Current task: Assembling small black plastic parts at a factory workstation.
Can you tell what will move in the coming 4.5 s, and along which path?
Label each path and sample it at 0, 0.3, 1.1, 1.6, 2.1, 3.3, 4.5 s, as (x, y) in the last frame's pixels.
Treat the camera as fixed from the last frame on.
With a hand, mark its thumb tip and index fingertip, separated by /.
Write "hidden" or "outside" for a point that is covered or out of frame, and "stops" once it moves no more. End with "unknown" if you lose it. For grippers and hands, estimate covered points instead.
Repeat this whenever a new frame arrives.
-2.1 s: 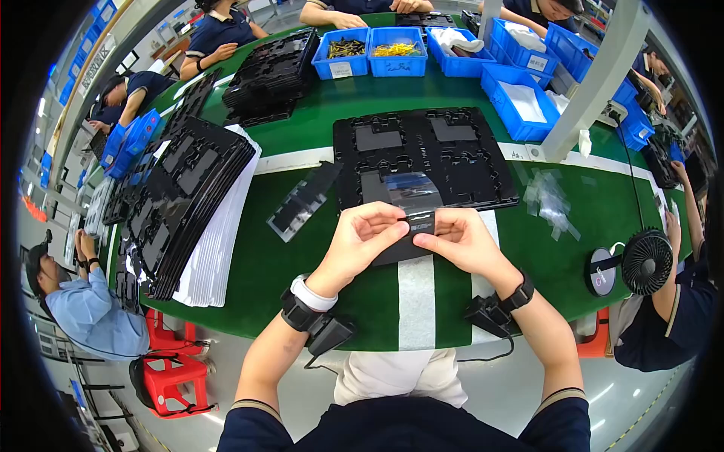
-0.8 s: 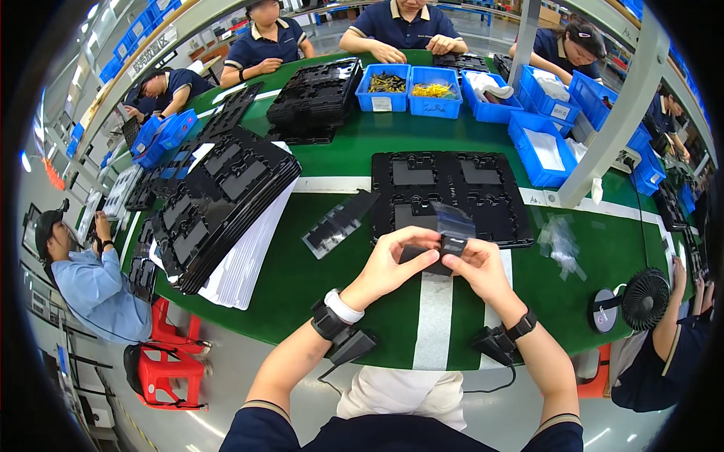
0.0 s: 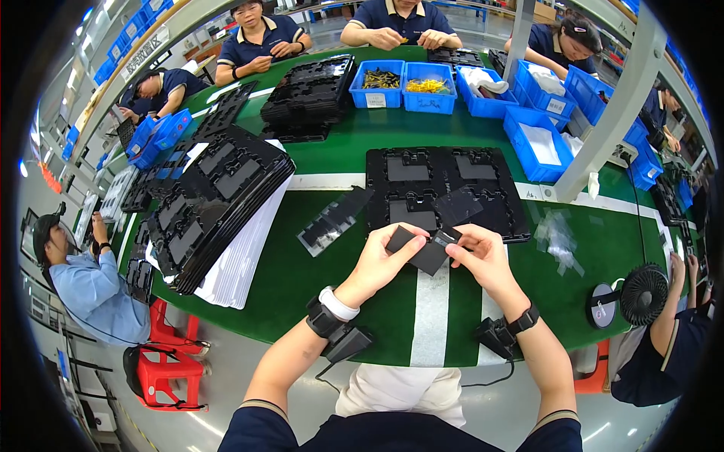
black L-shaped flat part: (422, 251) (421, 253) (421, 253) (417, 269) (432, 272) (426, 223) (462, 207)
left hand: (422, 239)/(426, 236) (421, 240)/(424, 240) (422, 246)/(423, 243) (424, 254)/(421, 258) (431, 251)/(440, 249) (407, 226)/(407, 229) (417, 235)/(415, 220)
right hand: (446, 249)/(444, 232) (447, 252)/(445, 228) (450, 243)/(441, 245) (438, 263)/(447, 278) (452, 272)/(441, 253) (456, 233)/(463, 205) (482, 214)/(489, 193)

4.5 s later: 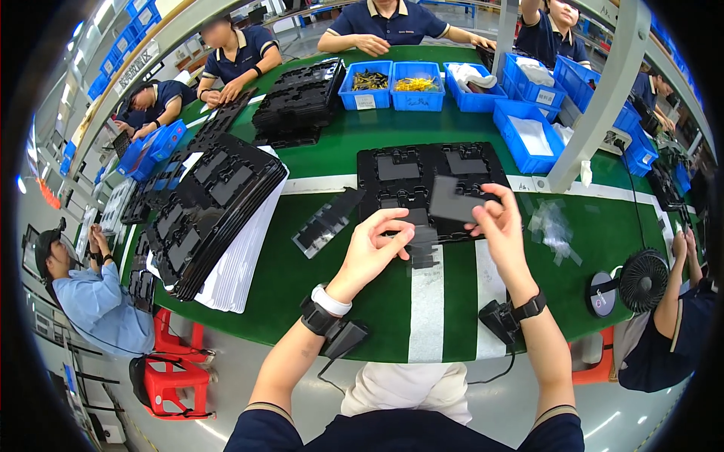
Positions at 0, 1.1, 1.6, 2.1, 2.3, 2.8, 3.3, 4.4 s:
black L-shaped flat part: (455, 202) (476, 201) (478, 201) (473, 202) (483, 208) (480, 206) (482, 207) (467, 206)
clear film sheet with black stickers: (423, 245) (423, 245) (423, 245) (423, 245) (423, 245) (423, 245) (423, 245) (440, 218)
right hand: (475, 209)/(481, 188) (516, 192)/(517, 180) (516, 195)/(518, 182) (511, 193)/(512, 179) (509, 196)/(512, 184) (487, 206)/(498, 185) (485, 212)/(495, 188) (458, 234)/(462, 195)

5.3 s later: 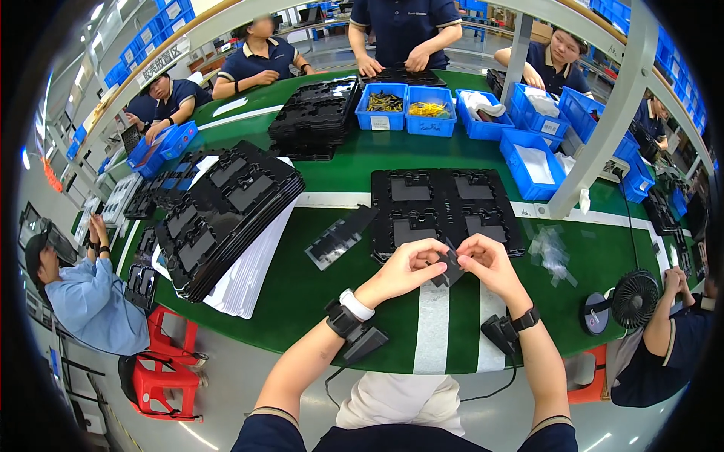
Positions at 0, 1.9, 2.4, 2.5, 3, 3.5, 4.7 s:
clear film sheet with black stickers: (447, 266) (445, 290) (441, 287) (437, 292) (429, 311) stops
black L-shaped flat part: (411, 232) (411, 232) (411, 232) (411, 232) (411, 232) (411, 232) (437, 269)
small clear backing film scrap: hidden hidden (453, 268) (477, 236) (533, 232) hidden hidden
left hand: (444, 267)/(450, 255) (442, 290)/(448, 278) (436, 289)/(441, 277) (435, 293)/(440, 279) (428, 312)/(437, 291) (427, 311)/(433, 297) (432, 265)/(431, 257)
right hand: (458, 260)/(459, 254) (451, 275)/(458, 277) (457, 266)/(459, 269) (482, 246)/(481, 248) (535, 234)/(541, 237) (504, 231)/(504, 222) (440, 268)/(441, 256)

